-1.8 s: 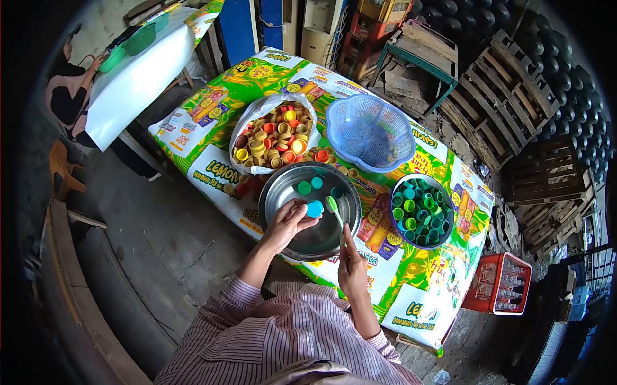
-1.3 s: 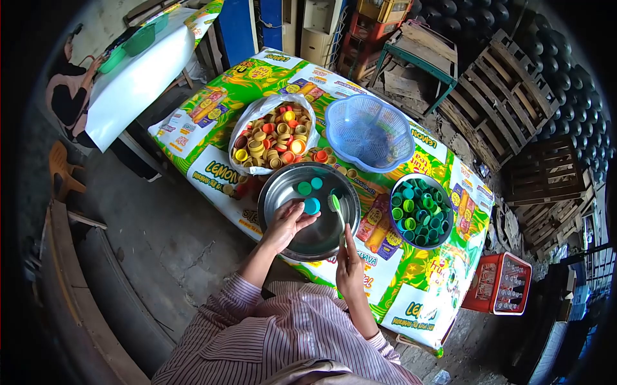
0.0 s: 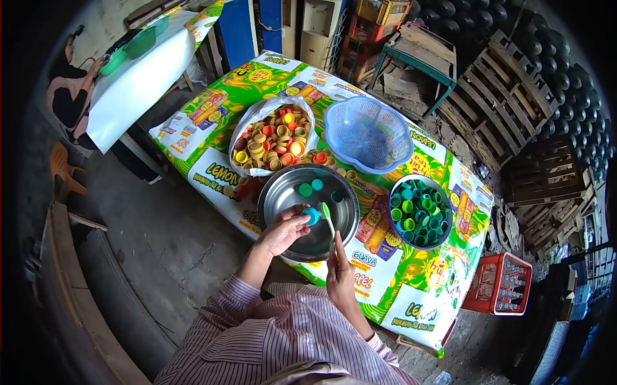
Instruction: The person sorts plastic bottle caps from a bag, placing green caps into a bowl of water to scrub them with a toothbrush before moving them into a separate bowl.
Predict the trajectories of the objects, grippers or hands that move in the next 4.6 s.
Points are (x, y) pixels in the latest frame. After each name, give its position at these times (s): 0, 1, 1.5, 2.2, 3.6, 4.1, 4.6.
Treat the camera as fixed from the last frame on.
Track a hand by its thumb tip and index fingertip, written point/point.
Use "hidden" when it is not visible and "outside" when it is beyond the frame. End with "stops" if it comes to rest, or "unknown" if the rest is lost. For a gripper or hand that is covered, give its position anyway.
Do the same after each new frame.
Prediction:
left hand: (305, 216)/(308, 206) (303, 213)/(309, 206) (307, 209)/(315, 205) (299, 206)/(310, 203) (297, 210)/(305, 208) (297, 211)/(306, 209) (294, 206)/(310, 214)

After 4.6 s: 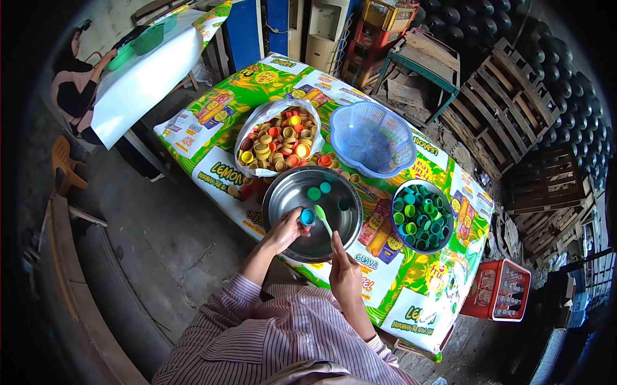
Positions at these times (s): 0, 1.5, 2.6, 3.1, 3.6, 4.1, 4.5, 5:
green and white toothbrush: (328, 227) (342, 225) (372, 225) (429, 198) (388, 233) (380, 234) (362, 229) (329, 228)
light blue bottle cap: (308, 217) (310, 218) (340, 233) hidden hidden hidden hidden hidden
green bottle cap: (314, 193) (314, 193) (314, 193) (314, 193) (320, 198) (321, 207) (318, 207) (316, 218)
left hand: (299, 207)/(314, 215) (309, 202)/(310, 229) (337, 243)/(340, 225) (320, 215)/(319, 197) (319, 207)/(321, 193) (320, 216)/(319, 177) (316, 217)/(297, 165) (317, 225)/(286, 176)
right hand: (333, 257)/(337, 233) (348, 255)/(351, 231) (352, 244)/(351, 238) (423, 214)/(426, 218) (377, 253)/(384, 246) (366, 254)/(372, 254) (357, 253)/(365, 237) (339, 253)/(341, 231)

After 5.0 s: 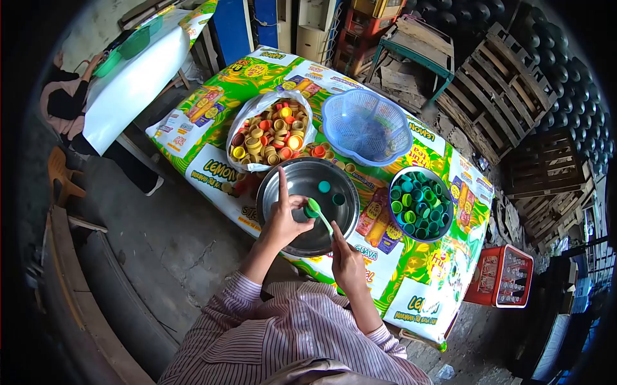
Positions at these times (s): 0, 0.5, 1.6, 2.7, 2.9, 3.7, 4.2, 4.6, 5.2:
green and white toothbrush: (325, 220) (323, 224) (340, 220) (327, 220) (325, 219) (327, 215) (323, 218) (319, 224) (328, 216)
left hand: (312, 219)/(277, 169) (310, 217)/(274, 171) (319, 219)/(290, 172) (308, 202)/(315, 200) (307, 202)/(314, 200) (303, 196)/(313, 203) (297, 194)/(314, 210) (297, 195)/(315, 210) (299, 195)/(313, 197)

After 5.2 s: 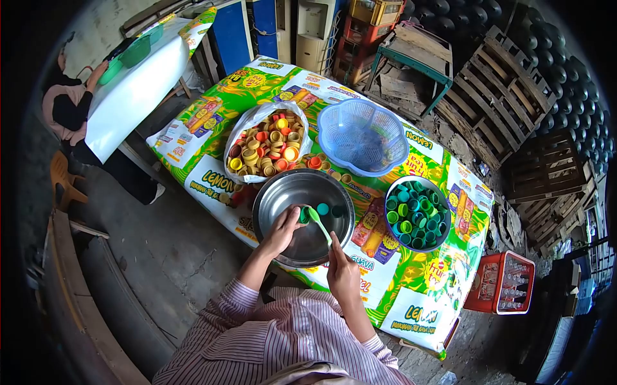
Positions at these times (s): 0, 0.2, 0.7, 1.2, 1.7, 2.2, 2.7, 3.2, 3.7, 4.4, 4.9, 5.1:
green and white toothbrush: (322, 227) (343, 223) (348, 223) (339, 223) (430, 213) (390, 237) (387, 239) (376, 236) (369, 234) (364, 231) (342, 228) (324, 233)
green bottle cap: (303, 215) (302, 206) (300, 209) (323, 251) hidden hidden hidden hidden hidden hidden hidden hidden
dark teal bottle cap: (337, 212) (337, 212) (337, 212) (337, 212) (337, 212) (337, 212) (332, 217) (313, 195) (301, 210) (302, 212) (307, 217) (311, 219)
left hand: (294, 206)/(307, 208) (306, 213)/(300, 192) (304, 216)/(303, 193) (328, 252)/(326, 210) (323, 224)/(316, 177) (334, 221)/(338, 181) (329, 220)/(332, 205) (316, 197)/(314, 194) (305, 219)/(306, 202) (302, 223)/(305, 199) (308, 224)/(299, 178) (312, 228)/(300, 178)
right hand: (329, 256)/(333, 233) (351, 252)/(356, 229) (353, 251)/(359, 235) (328, 247)/(329, 244) (415, 234)/(433, 221) (375, 262)/(389, 250) (372, 263)/(385, 251) (364, 261)/(376, 248) (357, 261)/(369, 248) (354, 257)/(362, 251) (347, 253)/(351, 234) (334, 259)/(335, 236)

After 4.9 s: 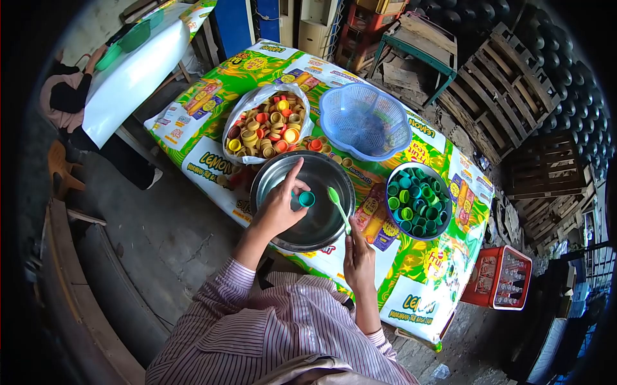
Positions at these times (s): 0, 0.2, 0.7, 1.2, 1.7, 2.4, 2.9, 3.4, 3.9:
green and white toothbrush: (342, 212) (324, 216) (329, 217) (325, 216) (329, 215) (335, 210) (329, 213) (334, 214) (339, 213)
left hand: (308, 207)/(300, 158) (312, 211)/(301, 159) (306, 206)/(312, 185) (300, 200)/(308, 196) (300, 195)/(310, 201) (302, 195)/(312, 196) (311, 213)/(296, 161) (312, 213)/(289, 159) (307, 211)/(291, 166)
right hand: (348, 238)/(352, 218) (333, 244)/(335, 219) (336, 244)/(339, 222) (336, 243)/(336, 222) (337, 243)/(338, 222) (339, 240)/(344, 217) (335, 240)/(336, 218) (341, 242)/(344, 220) (341, 242)/(346, 221)

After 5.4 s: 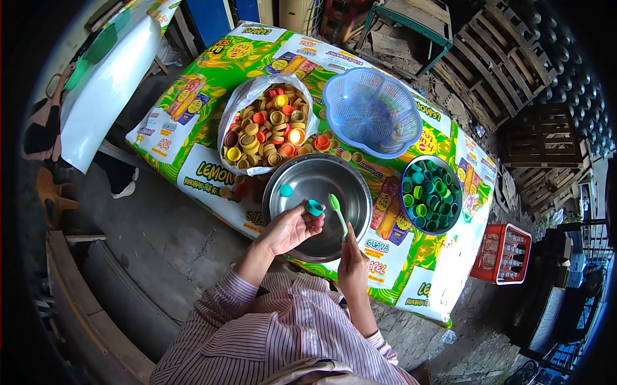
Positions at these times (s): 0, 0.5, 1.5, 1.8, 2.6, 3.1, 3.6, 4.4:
green and white toothbrush: (341, 218) (350, 214) (392, 233) (387, 236) (379, 252) (373, 244) (332, 226) (351, 222)
teal bottle cap: (285, 191) (285, 191) (314, 198) (323, 201) (332, 211) (334, 209) (319, 205) (325, 210)
dark teal bottle cap: (314, 208) (327, 222) hidden hidden hidden hidden hidden hidden
left hand: (303, 200)/(321, 207) (327, 226)/(326, 212) (292, 191)/(297, 182) (319, 207)/(325, 198) (331, 217)/(330, 206) (328, 205)/(335, 211) (309, 203)/(315, 208) (321, 219)/(319, 212)
right hand: (343, 250)/(349, 226) (334, 238)/(340, 223) (376, 251)/(383, 241) (372, 253)/(380, 246) (365, 270)/(374, 260) (361, 267)/(371, 255) (337, 253)/(342, 234) (353, 249)/(356, 237)

